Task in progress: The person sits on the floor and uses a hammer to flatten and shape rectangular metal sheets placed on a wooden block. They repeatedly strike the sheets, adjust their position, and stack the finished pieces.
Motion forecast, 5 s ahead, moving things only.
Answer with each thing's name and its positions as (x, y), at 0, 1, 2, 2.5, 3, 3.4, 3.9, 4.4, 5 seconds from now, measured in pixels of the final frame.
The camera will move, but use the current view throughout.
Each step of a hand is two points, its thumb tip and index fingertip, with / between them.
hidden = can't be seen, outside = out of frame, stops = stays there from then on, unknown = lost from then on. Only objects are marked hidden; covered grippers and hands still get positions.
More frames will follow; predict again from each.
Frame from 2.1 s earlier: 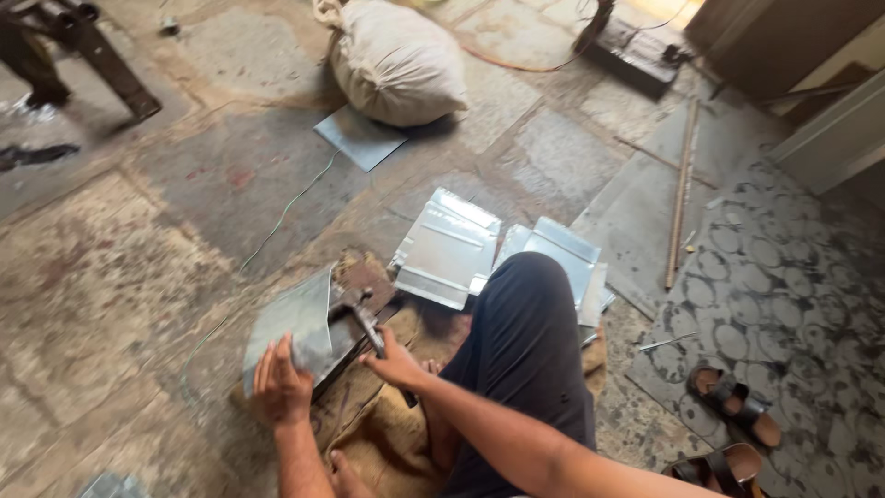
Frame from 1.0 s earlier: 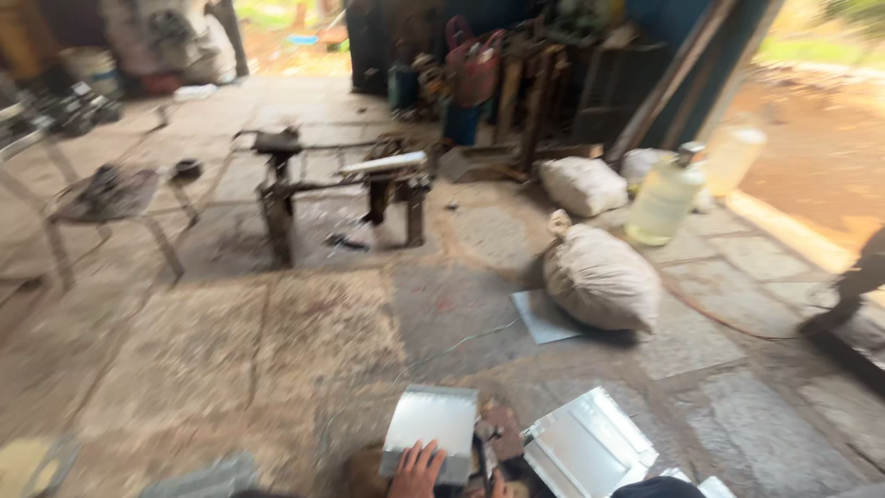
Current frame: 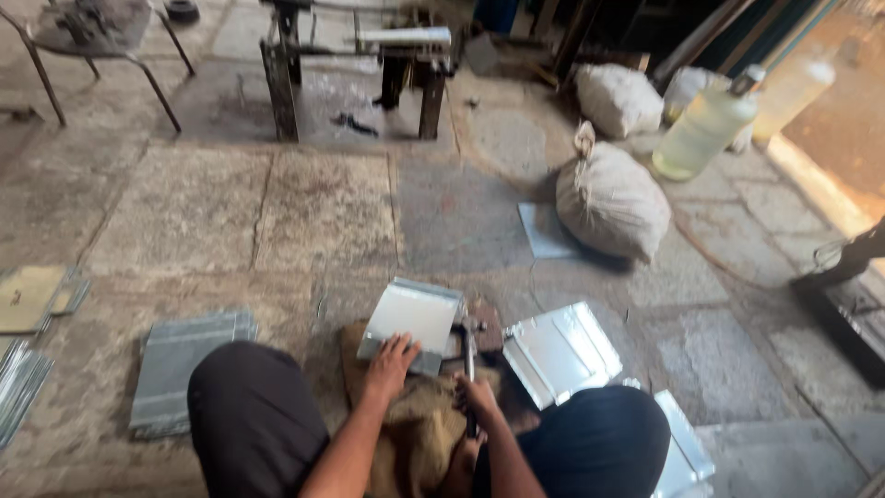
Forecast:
ball-peen hammer: (469, 362) (468, 410) (464, 397) (458, 406) (663, 486) (525, 361) (468, 408) (667, 443) (658, 365)
rectangular metal sheet: (411, 324) (402, 359) (411, 354) (410, 361) (416, 365) (416, 358) (417, 363) (424, 369) (428, 371)
left hand: (397, 363)/(420, 339) (389, 425)/(404, 387) (376, 383)/(366, 373) (389, 360)/(366, 381) (391, 360)/(370, 381) (394, 358)/(362, 373) (393, 357)/(366, 374) (399, 363)/(374, 380) (400, 365)/(379, 384)
right hand: (453, 367)/(459, 380) (451, 419)/(448, 438) (455, 421)/(470, 425) (464, 434)/(462, 457) (591, 472)/(563, 438) (528, 416)/(517, 435) (487, 436)/(485, 456) (592, 435)/(567, 411) (624, 388)/(590, 379)

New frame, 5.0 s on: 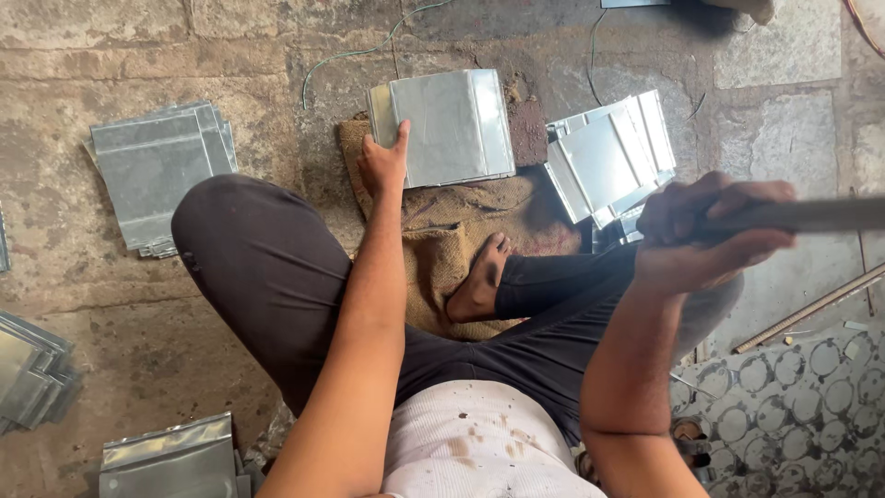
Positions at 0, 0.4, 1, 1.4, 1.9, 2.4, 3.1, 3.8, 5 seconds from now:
ball-peen hammer: (830, 216) (532, 152) (504, 168) (811, 167) (579, 102) (526, 169) (536, 117) (526, 129) (530, 139)
rectangular metal sheet: (441, 129) (438, 125) (432, 137) (440, 143) (440, 139) (440, 147) (443, 147) (441, 138) (427, 106)
left hand: (407, 121)/(379, 141) (404, 118)/(367, 128) (398, 132)/(372, 150) (404, 137)/(371, 149) (406, 143)/(376, 157) (405, 146)/(374, 158) (413, 153)/(375, 157) (408, 135)/(368, 143) (397, 111)/(359, 119)
right hand: (754, 235)/(698, 206) (537, 195)/(524, 211) (526, 200)/(523, 204) (717, 199)/(675, 174) (579, 174)/(561, 190) (529, 200)/(521, 204) (530, 174)/(516, 190) (521, 177)/(512, 193) (535, 189)/(524, 211)

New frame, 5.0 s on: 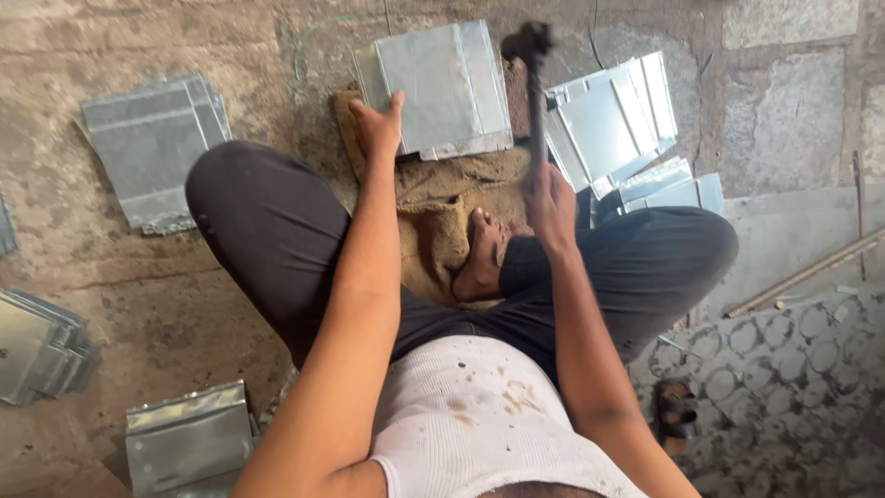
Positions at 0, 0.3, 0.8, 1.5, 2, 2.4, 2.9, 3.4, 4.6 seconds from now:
ball-peen hammer: (538, 118) (508, 161) (505, 176) (501, 153) (505, 130) (509, 141) (511, 164) (514, 156) (499, 128)
rectangular metal sheet: (434, 89) (434, 83) (431, 88) (442, 111) (450, 106) (453, 108) (452, 137) (459, 156) (460, 144)
left hand: (404, 95)/(366, 104) (402, 92)/(367, 102) (399, 96)/(360, 102) (433, 170)/(417, 172) (420, 185)/(389, 167) (427, 186)/(405, 169) (408, 150)/(379, 135) (430, 164)/(411, 164) (424, 155)/(413, 164)
right hand: (543, 169)/(533, 192) (520, 187)/(515, 207) (508, 211)/(502, 226) (501, 187)/(507, 180) (501, 153)/(501, 151) (504, 163)/(513, 144) (511, 178)/(514, 169) (506, 173)/(506, 164) (495, 156)/(505, 131)

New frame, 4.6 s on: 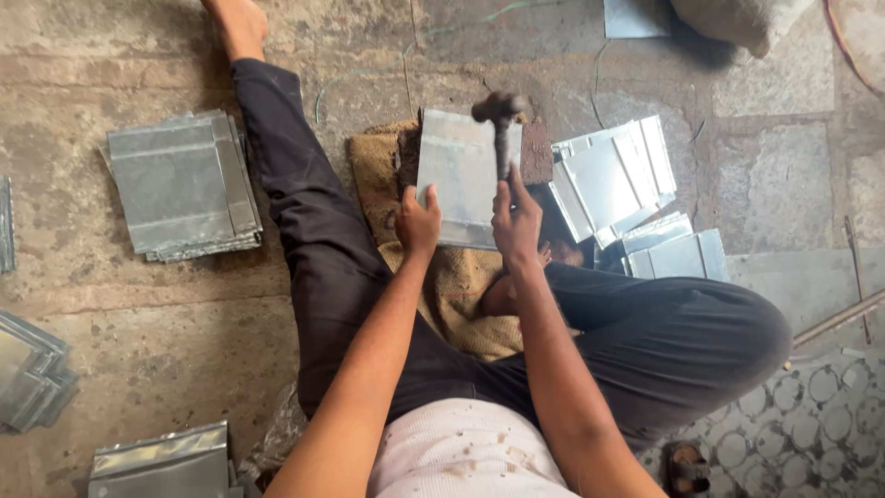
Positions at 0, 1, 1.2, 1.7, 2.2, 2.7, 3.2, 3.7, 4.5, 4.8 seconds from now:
ball-peen hammer: (503, 163) (543, 175) (539, 187) (520, 190) (544, 182) (561, 178) (504, 175) (593, 172) (540, 145) (768, 202)
rectangular metal sheet: (466, 177) (435, 163) (427, 143) (439, 162) (441, 187) (442, 182) (446, 174) (442, 174) (436, 168) (439, 166)
left hand: (432, 185)/(421, 193) (399, 177)/(393, 190) (406, 180)/(392, 185) (428, 146)/(377, 108) (408, 186)/(377, 192) (412, 177)/(374, 172) (411, 172)/(376, 173) (411, 172)/(378, 174) (400, 161)/(372, 165) (414, 166)/(377, 166)
right hand: (499, 189)/(509, 166) (541, 190)/(548, 176) (538, 201)/(545, 187) (519, 205)/(525, 197) (540, 199)/(531, 201) (566, 217)/(549, 231) (530, 197)/(524, 209) (561, 197)/(548, 193) (554, 179)/(541, 201) (677, 227)/(641, 200)

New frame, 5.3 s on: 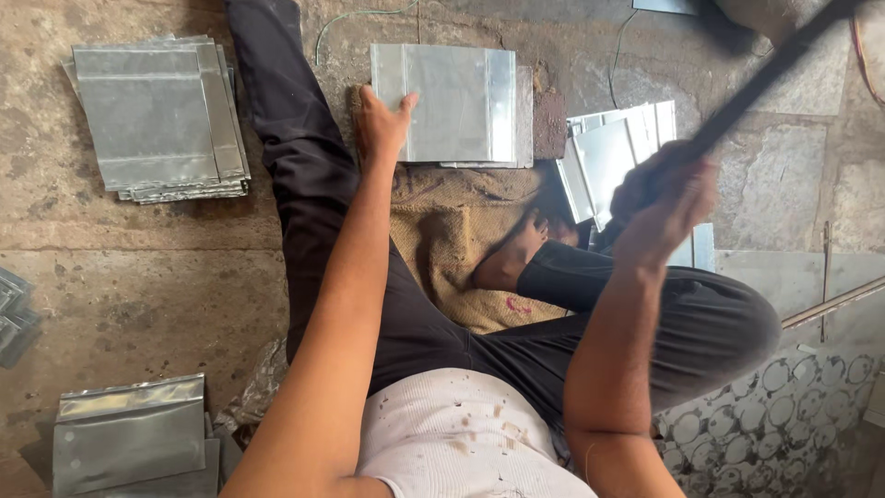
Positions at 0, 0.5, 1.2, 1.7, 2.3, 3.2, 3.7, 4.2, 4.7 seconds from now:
ball-peen hammer: (754, 90) (564, 116) (600, 112) (534, 151) (552, 173) (618, 126) (516, 166) (526, 173) (508, 163)
rectangular metal sheet: (442, 102) (441, 99) (440, 91) (436, 87) (436, 85) (445, 75) (437, 69) (434, 79) (436, 103)
left hand: (413, 98)/(375, 100) (408, 88)/(368, 84) (403, 82)/(367, 85) (399, 77)/(363, 82) (414, 95)/(365, 82) (416, 85)/(369, 71) (414, 80)/(365, 67) (409, 87)/(364, 77) (407, 103)/(362, 85)
right hand: (689, 167)/(645, 165) (565, 159)/(547, 174) (586, 163)/(565, 177) (528, 182)/(516, 199) (535, 200)/(537, 201) (604, 178)/(580, 189) (523, 202)/(520, 212) (530, 203)/(520, 217) (511, 191)/(505, 202)

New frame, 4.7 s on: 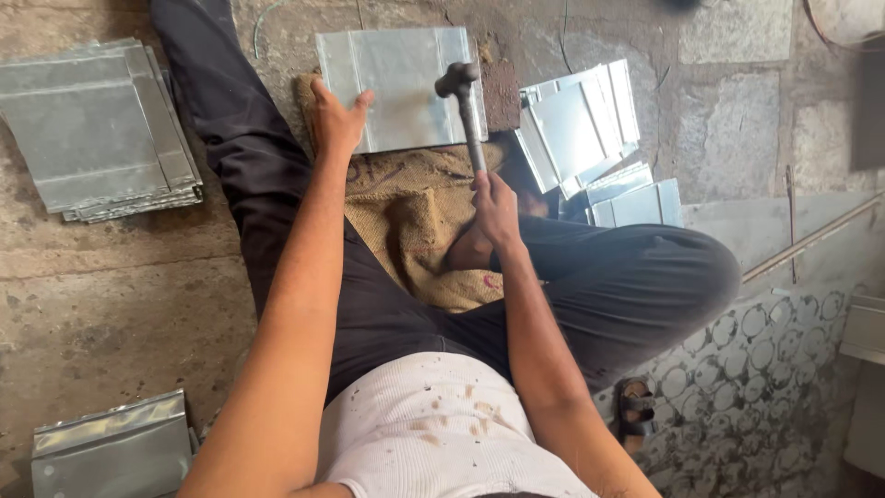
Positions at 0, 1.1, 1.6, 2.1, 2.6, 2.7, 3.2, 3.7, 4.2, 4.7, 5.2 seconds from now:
ball-peen hammer: (473, 141) (476, 112) (475, 107) (504, 122) (510, 123) (511, 123) (531, 131) stops
rectangular metal sheet: (397, 89) (424, 90) (420, 77) (308, 90) (104, 109) (111, 117) (122, 121) stops
rectangular metal sheet: (579, 125) (579, 125) (579, 125) (579, 125) (579, 125) (579, 125) (579, 125) (592, 96) (605, 95) (561, 36) (433, 87)
left hand: (369, 92)/(322, 80) (385, 102)/(343, 93) (380, 85)/(344, 76) (260, 132)/(261, 122) (149, 172)/(144, 190) (183, 172)/(160, 189) (355, 150)/(337, 137) (440, 228)/(432, 209) (450, 191)/(440, 185) (420, 134)/(412, 123) (378, 135)/(365, 122)
right hand: (485, 169)/(481, 180) (501, 106)/(509, 106) (490, 110)/(512, 83) (497, 123)/(510, 115) (494, 130)/(513, 118) (494, 128)/(515, 116) (512, 117)/(517, 116) (542, 150)/(563, 170) (566, 120)/(569, 115) (535, 90)/(531, 82) (463, 186)/(466, 197)

